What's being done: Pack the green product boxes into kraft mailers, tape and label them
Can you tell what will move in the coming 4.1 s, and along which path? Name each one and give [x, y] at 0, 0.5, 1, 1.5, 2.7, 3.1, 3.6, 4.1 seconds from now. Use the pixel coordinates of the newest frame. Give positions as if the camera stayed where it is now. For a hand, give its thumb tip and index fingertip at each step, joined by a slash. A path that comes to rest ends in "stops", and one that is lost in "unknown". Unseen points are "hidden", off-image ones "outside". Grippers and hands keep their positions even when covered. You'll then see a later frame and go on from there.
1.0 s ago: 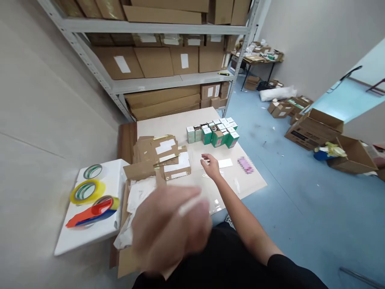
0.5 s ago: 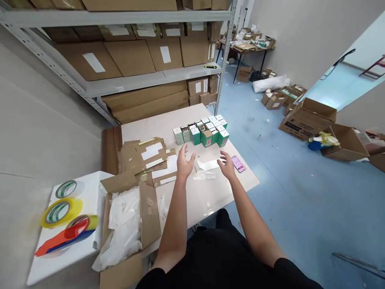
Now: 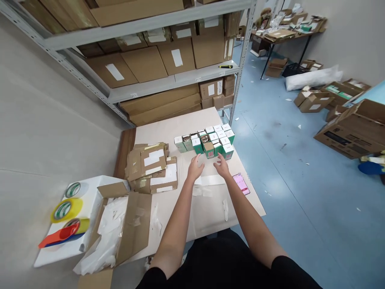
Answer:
green product box: [209, 149] [208, 150] [209, 150] [207, 153] [174, 191] [164, 205] stops
left hand: [202, 164]/[200, 154] [207, 156]/[207, 152] [208, 154]/[208, 148] [205, 159]/[204, 150] [173, 198]/[168, 190] [163, 212]/[159, 204] [164, 215]/[162, 206] [153, 215]/[152, 205]
right hand: [214, 164]/[217, 153] [214, 158]/[214, 151] [210, 156]/[212, 147] [211, 157]/[210, 154] [177, 196]/[180, 190] [167, 210]/[171, 204] [172, 211]/[172, 204] [184, 196]/[186, 185]

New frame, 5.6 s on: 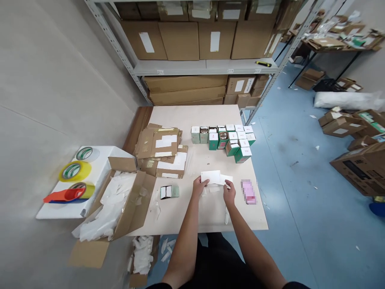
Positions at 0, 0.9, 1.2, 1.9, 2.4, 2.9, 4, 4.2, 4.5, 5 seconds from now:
green product box: [169, 192] [169, 192] [170, 195] [171, 194] [180, 196] [182, 194] [174, 219] stops
pale green tumbler: hidden hidden hidden hidden [179, 196] [182, 194] [160, 205] [159, 207] [167, 206] [159, 209]
white label sheets: [217, 178] [226, 180] stops
left hand: [209, 180]/[207, 177] [203, 182]/[204, 176] [165, 193]/[165, 184] [166, 201]/[166, 186] [178, 204]/[178, 190] [182, 203]/[181, 190] [166, 203]/[140, 169] [164, 204]/[134, 167] [163, 209]/[136, 164] [156, 216]/[132, 159]
right hand: [225, 185]/[224, 180] [211, 188]/[211, 178] [179, 195]/[179, 184] [169, 197]/[174, 189] [186, 196]/[186, 189] [182, 201]/[184, 195] [153, 189]/[170, 177] [161, 203]/[168, 178] [158, 226]/[179, 175] [152, 233]/[180, 179]

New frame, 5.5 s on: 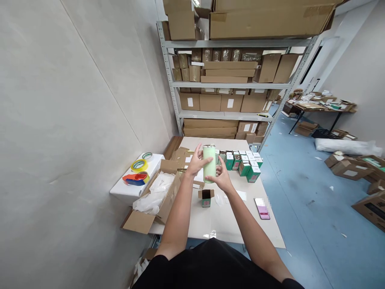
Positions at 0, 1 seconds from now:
left hand: [213, 157]/[202, 142] [214, 166]/[208, 151]

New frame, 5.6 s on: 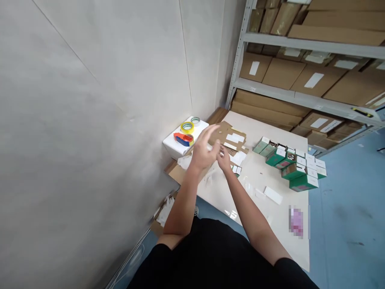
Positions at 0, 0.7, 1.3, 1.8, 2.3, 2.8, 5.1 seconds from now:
orange and blue tape dispenser: [183, 139] [170, 133] [227, 143] [277, 197] [277, 218] [277, 223] [277, 223]
kraft mailer box: [232, 138] [232, 138] [232, 138] [232, 138] [232, 138] [232, 138] [237, 128]
left hand: [215, 143]/[212, 133] [155, 138]/[156, 136] [196, 132]/[196, 129] [248, 155]/[246, 150] [250, 168]/[247, 163] [255, 162]/[254, 157] [227, 119]/[226, 120]

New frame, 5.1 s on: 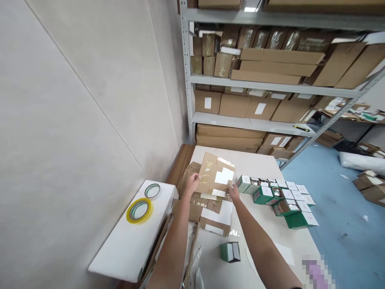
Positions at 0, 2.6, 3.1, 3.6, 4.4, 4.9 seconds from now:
kraft mailer box: [215, 177] outside outside outside outside outside
left hand: [201, 176]/[200, 177] outside/[248, 279] outside/[247, 275] outside outside/[234, 272] outside/[240, 275]
right hand: [229, 184]/[230, 183] outside outside outside outside outside

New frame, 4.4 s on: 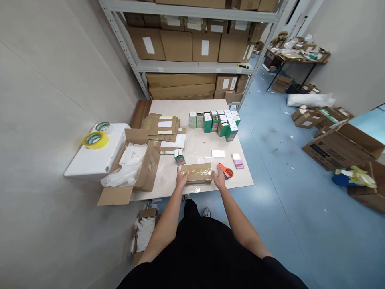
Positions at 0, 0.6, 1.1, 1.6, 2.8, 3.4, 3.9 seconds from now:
orange and blue tape dispenser: [225, 172] [224, 171] [228, 174] [223, 156] [205, 168] [205, 170] [201, 170]
right hand: [213, 170]/[215, 166] [224, 172]/[225, 170] [228, 177]/[227, 177] [221, 161]/[222, 161] [203, 175]/[205, 173] [203, 176]/[203, 173] [201, 176]/[201, 174]

